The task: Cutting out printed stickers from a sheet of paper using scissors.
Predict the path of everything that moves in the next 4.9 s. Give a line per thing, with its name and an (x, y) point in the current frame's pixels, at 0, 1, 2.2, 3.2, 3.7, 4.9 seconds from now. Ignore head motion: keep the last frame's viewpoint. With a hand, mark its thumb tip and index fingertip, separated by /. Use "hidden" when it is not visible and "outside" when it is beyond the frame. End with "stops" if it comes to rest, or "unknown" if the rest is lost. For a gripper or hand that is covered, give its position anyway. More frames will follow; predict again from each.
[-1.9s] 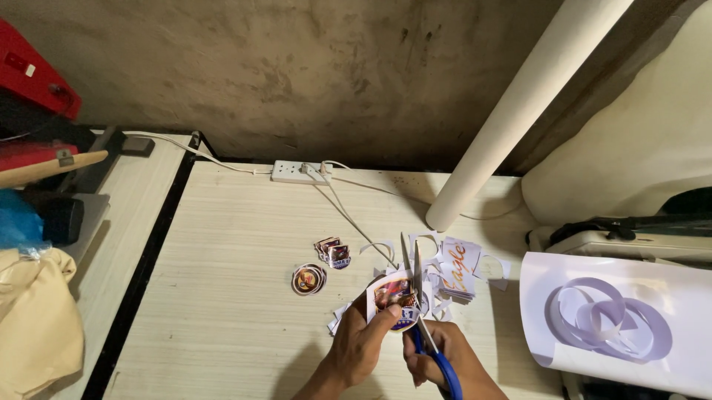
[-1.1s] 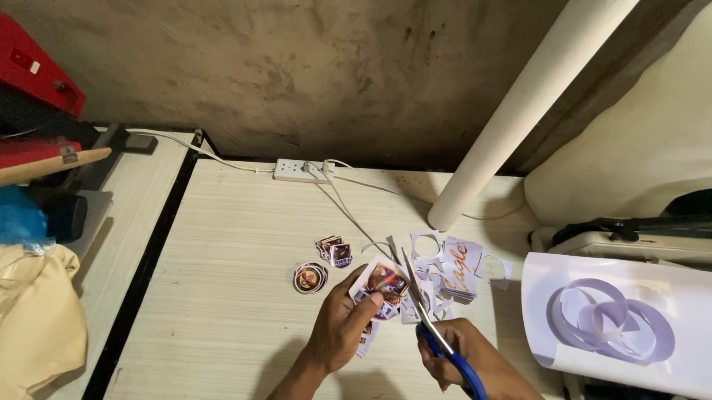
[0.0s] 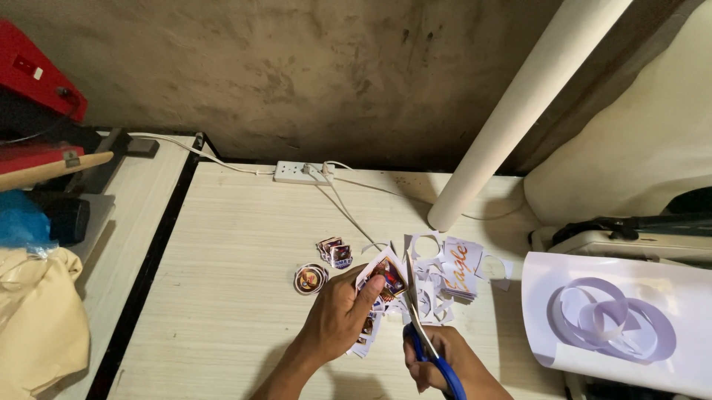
single large printed sticker: (384, 279) (385, 279) (393, 294) (395, 303) (395, 300) (385, 286)
left hand: (380, 276)/(384, 282) (381, 273)/(375, 300) (393, 288)/(381, 315) (395, 299)/(372, 331) (391, 299)/(406, 300) (386, 290)/(398, 300)
right hand: (415, 368)/(415, 363) (423, 367)/(428, 368) (426, 365)/(430, 364) (430, 367)/(430, 364) (421, 361)/(427, 363) (404, 352)/(399, 341)

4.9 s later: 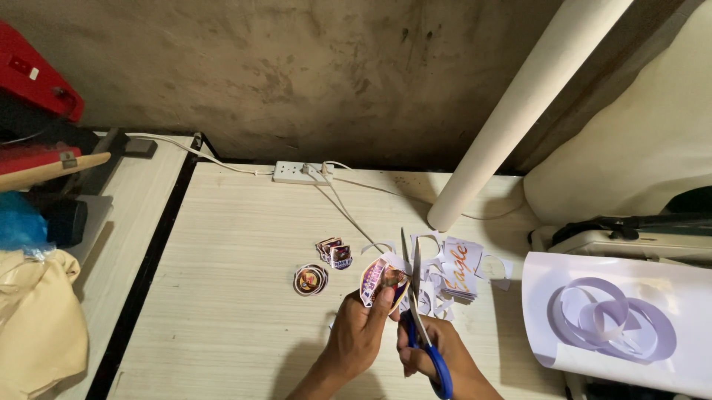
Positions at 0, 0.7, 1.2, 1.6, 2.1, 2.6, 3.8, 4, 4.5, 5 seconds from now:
blue-handled scissors: (417, 319) (427, 328) (432, 332) stops
single large printed sticker: (385, 286) (383, 287) (386, 289) (387, 288) (394, 295) (397, 299) (400, 305) stops
left hand: (386, 290)/(398, 300) (386, 294)/(380, 321) (389, 295)/(369, 325) (390, 294)/(373, 323) (398, 297)/(400, 322) (398, 304)/(415, 315) (402, 307)/(420, 318) (406, 308)/(421, 323) (407, 312)/(420, 331) (407, 307)/(417, 323)
right hand: (404, 352)/(399, 341) (429, 373)/(431, 369) (439, 376)/(443, 373) (442, 375)/(444, 372) (432, 379)/(432, 368) (422, 379)/(403, 344) (426, 376)/(410, 350) (420, 373)/(416, 361) (422, 372)/(416, 357) (431, 376)/(434, 371)

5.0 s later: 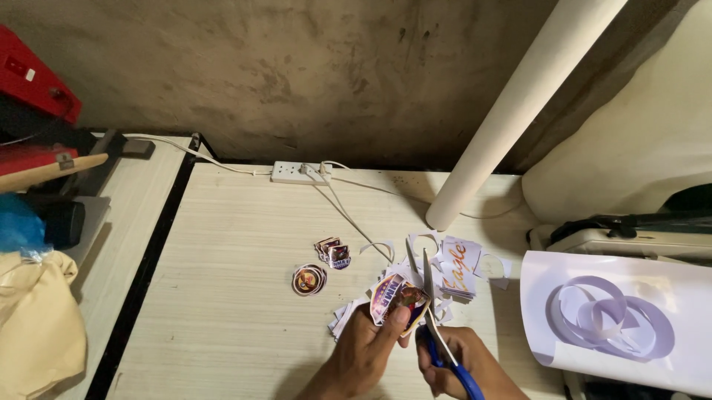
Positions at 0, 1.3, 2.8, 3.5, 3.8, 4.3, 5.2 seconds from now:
blue-handled scissors: (432, 329) (446, 330) (421, 311) (425, 313) (425, 313) (424, 314) (423, 325)
single large printed sticker: (399, 303) (396, 284) (392, 279) (392, 279) (392, 279) (391, 283) (399, 305)
left hand: (405, 307)/(415, 322) (393, 282)/(394, 303) (388, 280)/(403, 280) (386, 281)/(399, 289) (388, 280)/(402, 289) (394, 299)/(390, 285) (399, 280)/(395, 294)
right hand: (429, 375)/(432, 370) (458, 378)/(469, 369) (412, 351)/(415, 349) (426, 355)/(428, 353) (424, 353)/(428, 354) (427, 358)/(429, 355) (419, 365)/(422, 362)

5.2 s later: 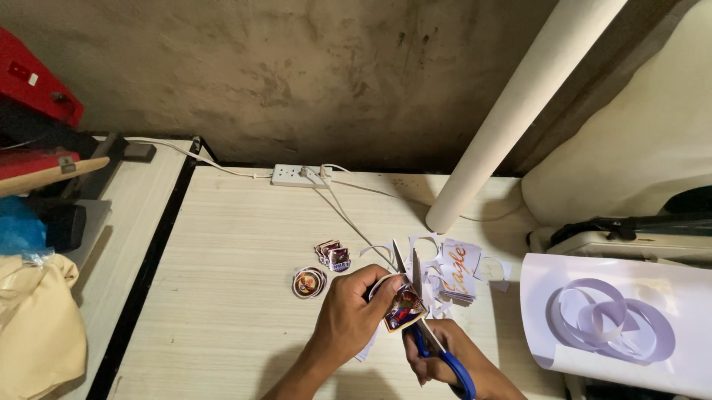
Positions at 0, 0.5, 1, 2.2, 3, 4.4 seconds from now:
single large printed sticker: (399, 304) (415, 310) (423, 307) (402, 308) (400, 286) (390, 299)
left hand: (399, 280)/(395, 294) (404, 286)/(398, 305) (408, 291)/(404, 310) (394, 282)/(386, 290) (404, 300)/(412, 283) (389, 287)/(381, 307)
right hand: (420, 365)/(422, 362) (419, 366)/(419, 358) (410, 359)/(411, 343) (424, 363)/(429, 361) (409, 350)/(417, 354) (437, 372)/(440, 365)

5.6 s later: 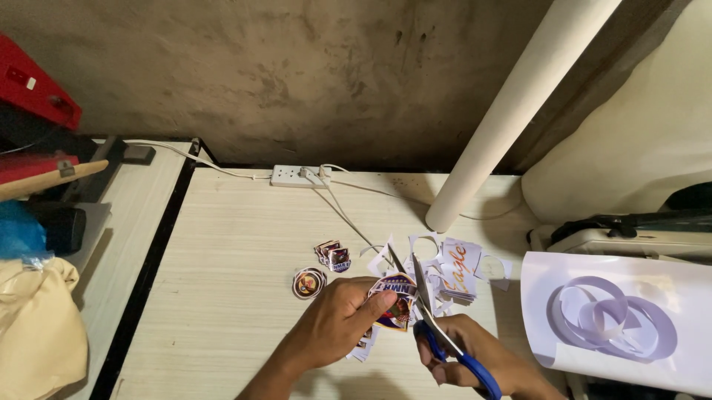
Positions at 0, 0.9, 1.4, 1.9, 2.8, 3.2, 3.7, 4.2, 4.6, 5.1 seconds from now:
blue-handled scissors: (429, 320) (430, 314) (433, 299) (429, 294) (414, 291) (407, 298) (411, 290) (413, 298) (416, 308) (415, 314)
single large printed sticker: (392, 302) (406, 291) (408, 275) (391, 275) (377, 318) (377, 340) (367, 312) (363, 300) hidden hidden
stack of cut-out badge-shaped stickers: (333, 256) (333, 256) (333, 256) (333, 256) (333, 256) (333, 256) (333, 256) (333, 256) (333, 256) (341, 240)
left hand: (393, 293)/(383, 315) (403, 282)/(414, 291) (406, 265)/(416, 274) (391, 268)/(403, 274) (361, 307)/(377, 305) (374, 331)/(368, 339) (361, 309)/(362, 311) (357, 303)/(356, 305) (340, 254)/(324, 246) (342, 250)/(322, 220)
right hand: (436, 378)/(432, 364) (417, 349)/(417, 344) (426, 334)/(428, 331) (422, 311)/(407, 315) (387, 317)/(382, 310) (383, 331)/(385, 320) (380, 313)/(385, 307) (384, 318)/(389, 314) (390, 330)/(395, 326) (392, 337)/(397, 331)

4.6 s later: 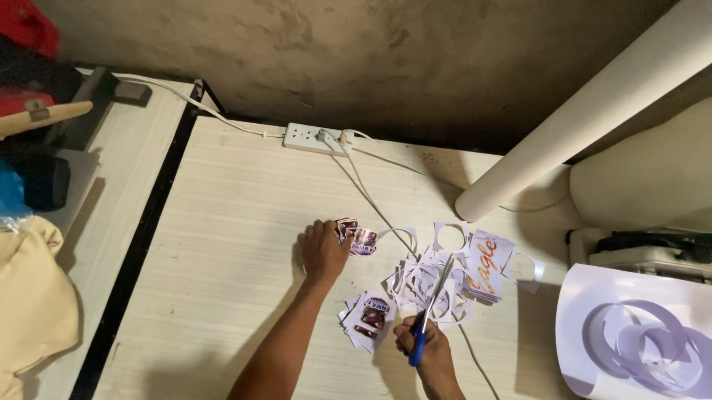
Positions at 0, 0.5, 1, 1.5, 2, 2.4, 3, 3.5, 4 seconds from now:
blue-handled scissors: (431, 308) (427, 311) (443, 264) (447, 293) (449, 298) (452, 294) (456, 288) stops
stack of cut-out badge-shaped stickers: (356, 237) (357, 231) (393, 275) (397, 312) (394, 328) (390, 328) (387, 320) (391, 312) (399, 303)
left hand: (351, 240)/(334, 229) (353, 234)/(334, 200) (386, 273)/(392, 265) (387, 306)/(390, 296) (377, 318)/(378, 300) (382, 320)/(377, 301) (380, 313)/(378, 299) (377, 303)/(373, 293) (374, 284)/(382, 286)
right hand: (400, 329)/(405, 324) (401, 335)/(406, 328) (401, 284)/(411, 280) (401, 310)/(406, 291) (403, 318)/(409, 299) (409, 315)/(413, 299) (411, 309)/(411, 303) (415, 304)/(414, 292) (416, 298)/(420, 281)

